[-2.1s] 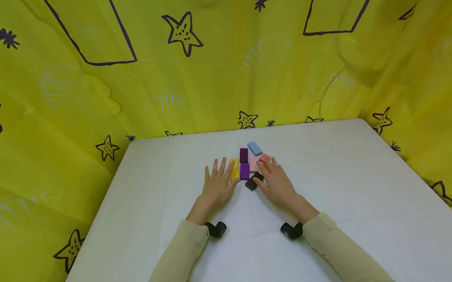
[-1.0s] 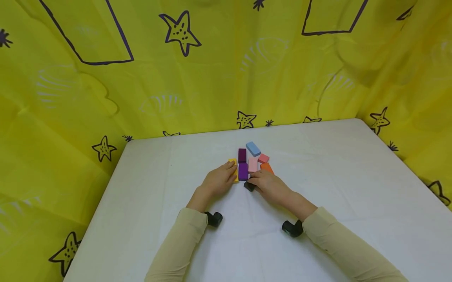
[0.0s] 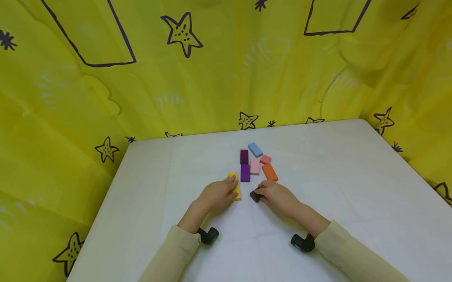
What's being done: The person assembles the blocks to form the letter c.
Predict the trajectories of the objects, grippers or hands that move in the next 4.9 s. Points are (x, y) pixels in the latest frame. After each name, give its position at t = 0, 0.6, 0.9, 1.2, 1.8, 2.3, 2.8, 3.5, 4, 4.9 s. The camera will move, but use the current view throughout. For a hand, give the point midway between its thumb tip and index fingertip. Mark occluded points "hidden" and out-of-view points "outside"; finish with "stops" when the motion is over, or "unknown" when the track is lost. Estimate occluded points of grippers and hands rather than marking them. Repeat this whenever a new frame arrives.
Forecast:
yellow block: (235, 186) (239, 194) (241, 197) (243, 199) (245, 204) (246, 205) (246, 205) (246, 205) hidden hidden
dark gray block: (257, 194) (260, 201) (260, 202) (261, 205) (264, 208) (266, 215) (267, 220) (264, 226) (261, 230) (259, 231)
left hand: (241, 187) (246, 197) (248, 200) unknown
right hand: (262, 198) (265, 204) (265, 206) (266, 208) (268, 212) (270, 219) (269, 224) (266, 232) (263, 237) (258, 234)

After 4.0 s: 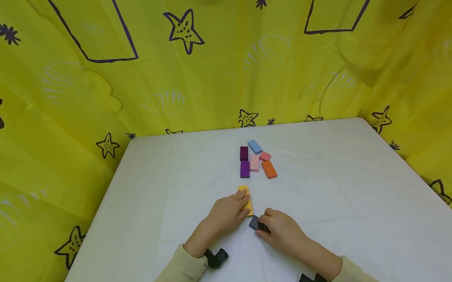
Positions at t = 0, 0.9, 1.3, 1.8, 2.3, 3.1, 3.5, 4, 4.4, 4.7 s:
right hand: (262, 231) (258, 229) (259, 194) (253, 180) (249, 173) (245, 180) (247, 183) (249, 182) stops

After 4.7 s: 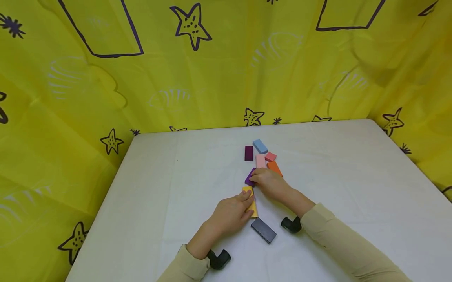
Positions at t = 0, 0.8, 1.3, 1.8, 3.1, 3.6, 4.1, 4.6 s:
orange block: (275, 169) (275, 169) (275, 169) hidden (275, 170) (282, 181) (286, 191) (288, 201)
right hand: (256, 183) (254, 184) (254, 184) (263, 174) (276, 173) (284, 186) (289, 196) (290, 205)

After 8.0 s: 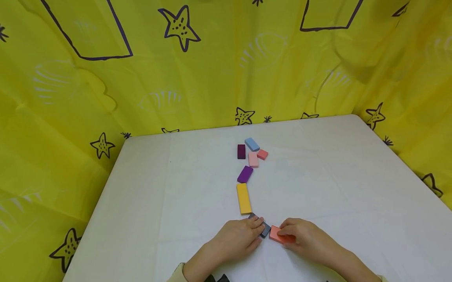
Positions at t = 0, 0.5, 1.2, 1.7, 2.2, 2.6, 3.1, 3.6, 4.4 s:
right hand: (285, 242) (285, 241) (285, 241) (286, 242) (285, 241) (279, 235) (273, 199) (264, 169) (254, 165)

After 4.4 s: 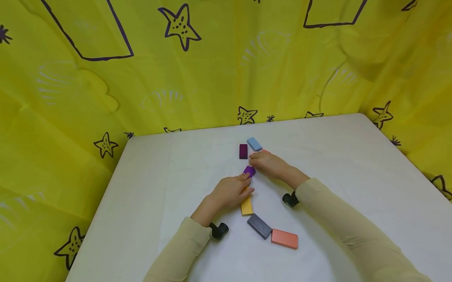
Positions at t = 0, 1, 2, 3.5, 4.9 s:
light pink block: (254, 160) (266, 167) (266, 168) (261, 166) (259, 166)
right hand: (256, 166) (269, 171) (269, 169) (261, 166) (261, 166)

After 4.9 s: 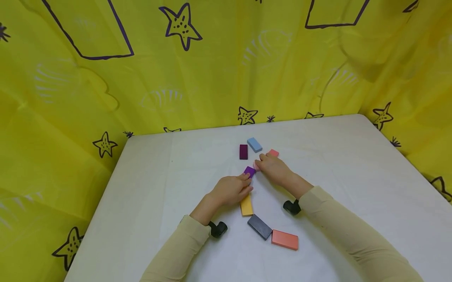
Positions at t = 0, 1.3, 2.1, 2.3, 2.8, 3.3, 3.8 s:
light blue block: (255, 144) (255, 144) (254, 144) (253, 144) (254, 144) (264, 142) (275, 143)
left hand: (255, 184) (261, 191) (286, 247) (286, 248) stops
right hand: (261, 166) (262, 149) (257, 148) (257, 148) (260, 148) (270, 146) (282, 146)

